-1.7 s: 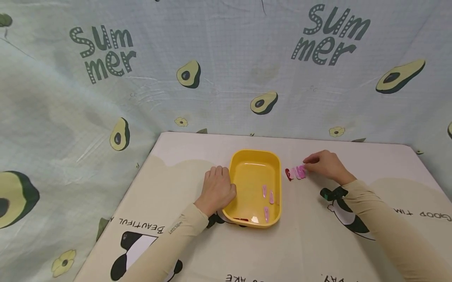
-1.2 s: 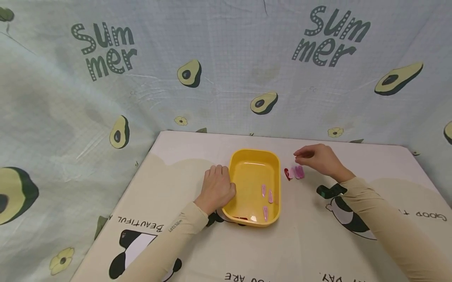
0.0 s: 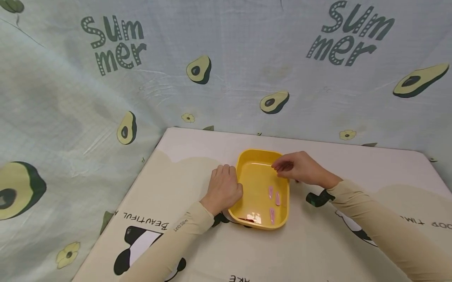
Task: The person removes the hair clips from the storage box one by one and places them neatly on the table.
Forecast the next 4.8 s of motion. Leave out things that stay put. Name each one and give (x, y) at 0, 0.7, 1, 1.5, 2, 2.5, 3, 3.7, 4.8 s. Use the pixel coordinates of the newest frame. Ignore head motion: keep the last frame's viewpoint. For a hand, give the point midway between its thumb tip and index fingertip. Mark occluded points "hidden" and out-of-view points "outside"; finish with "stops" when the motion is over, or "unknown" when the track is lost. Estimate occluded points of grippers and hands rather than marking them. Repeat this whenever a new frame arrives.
light pink hair clip: (270, 192) (270, 192) (270, 192) (270, 192) (270, 192) (270, 192) (267, 192) (265, 192) (261, 187)
right hand: (273, 172) (265, 179) (262, 181) (261, 182) (262, 187) (262, 190) (262, 189) (260, 192) (257, 186)

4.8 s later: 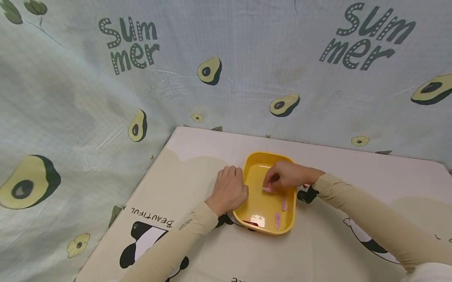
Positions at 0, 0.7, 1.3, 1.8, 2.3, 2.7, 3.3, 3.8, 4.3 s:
light pink hair clip: (268, 190) (273, 180) (287, 171) (302, 169) (311, 170) (314, 171) (323, 173) (326, 176) (327, 178)
right hand: (263, 188) (269, 180) (283, 171) (298, 167) (307, 166) (311, 168) (319, 170) (321, 173) (323, 174)

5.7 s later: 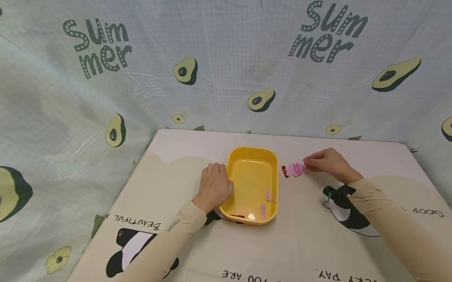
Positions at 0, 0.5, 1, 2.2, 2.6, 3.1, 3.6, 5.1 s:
right hand: (301, 162) (289, 160) (275, 167) (253, 195) (251, 198) (250, 202) (251, 205) (251, 209)

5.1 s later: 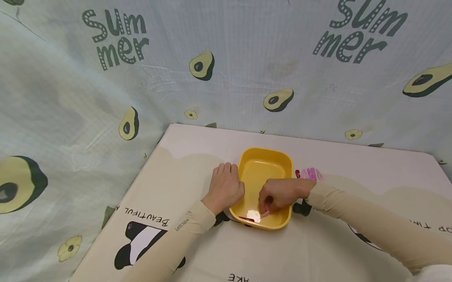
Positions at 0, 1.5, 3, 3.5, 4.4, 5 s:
light pink hair clip: (266, 213) (260, 192) (293, 173) (307, 170) (327, 170) (328, 173)
right hand: (263, 213) (256, 193) (289, 174) (303, 168) (324, 168) (325, 171)

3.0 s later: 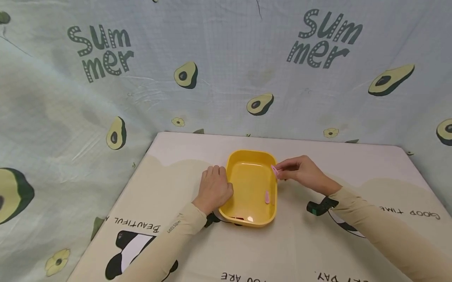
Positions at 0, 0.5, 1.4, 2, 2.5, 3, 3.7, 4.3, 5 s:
light pink hair clip: (275, 172) (288, 168) (307, 167) (309, 170) (308, 171) (307, 171) (307, 172) (307, 172) hidden
right hand: (272, 172) (285, 166) (305, 166) (306, 169) (306, 170) (305, 171) (304, 165) (291, 161) (271, 167)

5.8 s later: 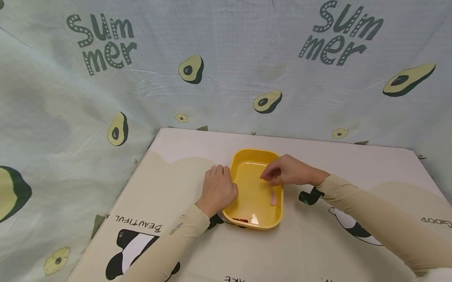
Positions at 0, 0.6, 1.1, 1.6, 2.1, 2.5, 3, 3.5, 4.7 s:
pale pink hair clip: (273, 198) (273, 198) (273, 198) (273, 198) (273, 198) (272, 199) (269, 199) (267, 198) (258, 192)
right hand: (263, 182) (259, 185) (258, 187) (260, 190) (264, 196) (265, 199) (264, 198) (262, 198) (254, 194)

